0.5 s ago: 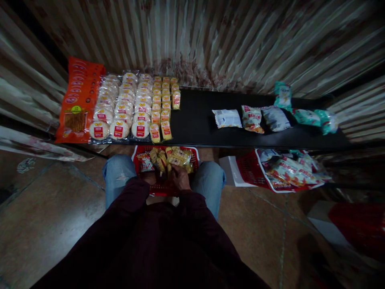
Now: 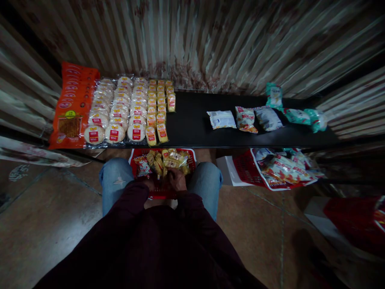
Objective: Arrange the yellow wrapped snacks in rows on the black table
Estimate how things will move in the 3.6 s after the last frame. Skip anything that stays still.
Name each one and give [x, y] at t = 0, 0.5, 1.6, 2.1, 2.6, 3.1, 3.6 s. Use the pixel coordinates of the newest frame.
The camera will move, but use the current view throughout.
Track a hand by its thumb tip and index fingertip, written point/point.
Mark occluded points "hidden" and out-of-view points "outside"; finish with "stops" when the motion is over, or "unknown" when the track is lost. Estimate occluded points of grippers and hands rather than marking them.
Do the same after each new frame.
yellow wrapped snack: hidden hidden [164, 164] [165, 170] [166, 169] [169, 169] [168, 172]
right hand: [171, 175]/[167, 170] [168, 174]/[165, 170] [176, 166]/[174, 160] [167, 170]/[168, 164] unknown

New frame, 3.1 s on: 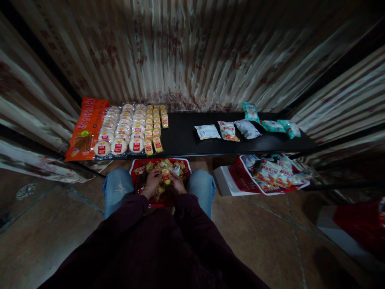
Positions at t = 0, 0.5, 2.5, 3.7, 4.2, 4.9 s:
yellow wrapped snack: [165, 177] [164, 179] [170, 168] [173, 137] [170, 130] [166, 127]
right hand: [168, 175]/[167, 171] [166, 179]/[164, 172] [175, 174]/[175, 167] [175, 142]/[175, 137] [172, 134]/[172, 130] [170, 132]/[169, 127]

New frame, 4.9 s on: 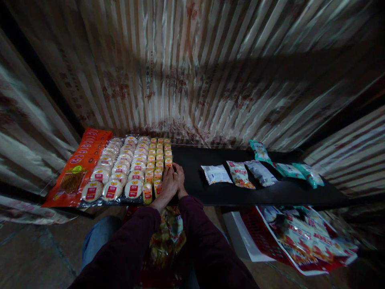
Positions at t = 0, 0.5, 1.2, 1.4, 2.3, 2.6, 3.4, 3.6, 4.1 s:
left hand: [175, 173]/[174, 168] [174, 173]/[172, 166] [174, 172]/[173, 165] [177, 175]/[178, 170] [159, 238]/[163, 231] [144, 241]/[142, 235] [141, 243]/[142, 238] [141, 243]/[143, 237] [143, 242]/[143, 234]
right hand: [172, 171]/[171, 165] [171, 171]/[171, 162] [170, 166]/[173, 157] [175, 171]/[176, 163] [164, 233]/[157, 224] [154, 247]/[149, 229] [161, 250]/[155, 235] [161, 248]/[156, 234] [159, 244]/[155, 237]

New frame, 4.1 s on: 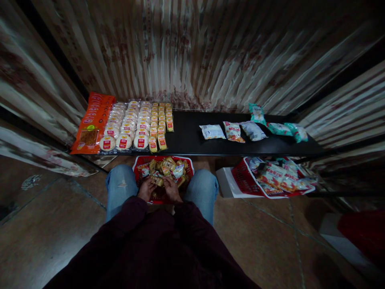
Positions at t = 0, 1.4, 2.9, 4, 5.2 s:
yellow wrapped snack: [158, 181] [158, 180] [159, 179] [164, 179] [166, 176]
left hand: [153, 180]/[152, 176] [150, 178]/[152, 177] [154, 182]/[154, 172] [158, 183]/[158, 177] [163, 183]/[163, 176]
right hand: [165, 181]/[161, 178] [164, 182]/[163, 176] [164, 182]/[164, 176] [169, 178]/[169, 172] [169, 180]/[170, 176]

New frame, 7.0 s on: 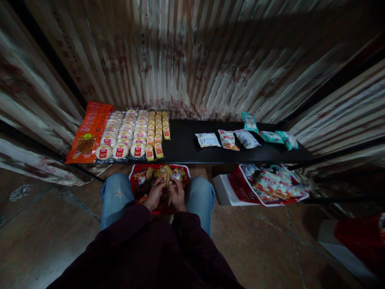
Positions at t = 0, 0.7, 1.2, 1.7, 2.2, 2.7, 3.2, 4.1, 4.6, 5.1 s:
yellow wrapped snack: [167, 180] [172, 172] [172, 156] [172, 146] [168, 139] stops
left hand: [166, 182]/[165, 180] [171, 184]/[171, 174] [171, 168]/[171, 159] [172, 154]/[172, 149] [172, 144]/[171, 140] [172, 143]/[171, 138] [172, 144]/[171, 139] [151, 164]/[152, 155] [151, 160]/[154, 152] [151, 161]/[153, 151]
right hand: [170, 183]/[170, 179] [175, 176]/[175, 170] [174, 161]/[175, 155] [173, 151]/[174, 146] [172, 144]/[171, 138] [171, 142]/[170, 137] [170, 142]/[170, 137] [161, 155]/[163, 149] [163, 154]/[162, 147] [161, 153]/[162, 144]

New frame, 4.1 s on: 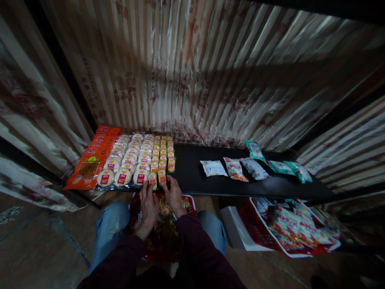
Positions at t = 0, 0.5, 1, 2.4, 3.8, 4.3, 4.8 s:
left hand: [153, 194]/[154, 184] [154, 190]/[157, 180] [153, 190]/[156, 178] [154, 220]/[154, 219] [156, 226]/[160, 220] [153, 221]/[156, 216] [153, 222]/[154, 219]
right hand: [164, 183]/[166, 177] [166, 183]/[166, 174] [164, 181]/[165, 171] [171, 214]/[172, 200] unknown

